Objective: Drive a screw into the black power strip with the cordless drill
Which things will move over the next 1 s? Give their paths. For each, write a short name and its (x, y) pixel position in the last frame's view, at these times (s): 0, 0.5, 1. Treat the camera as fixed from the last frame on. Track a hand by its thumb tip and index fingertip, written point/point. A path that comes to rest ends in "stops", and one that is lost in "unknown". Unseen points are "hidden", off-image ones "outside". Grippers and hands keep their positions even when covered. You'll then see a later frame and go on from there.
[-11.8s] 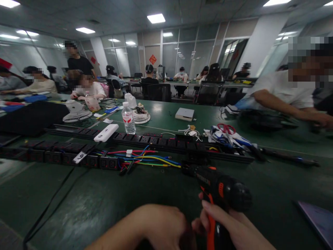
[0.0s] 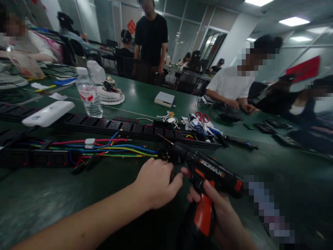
left hand: (182, 175)/(172, 178) (207, 230)/(201, 213) (203, 228)/(200, 214)
right hand: (201, 178)/(190, 171) (199, 179)/(192, 168) (196, 183)/(193, 173)

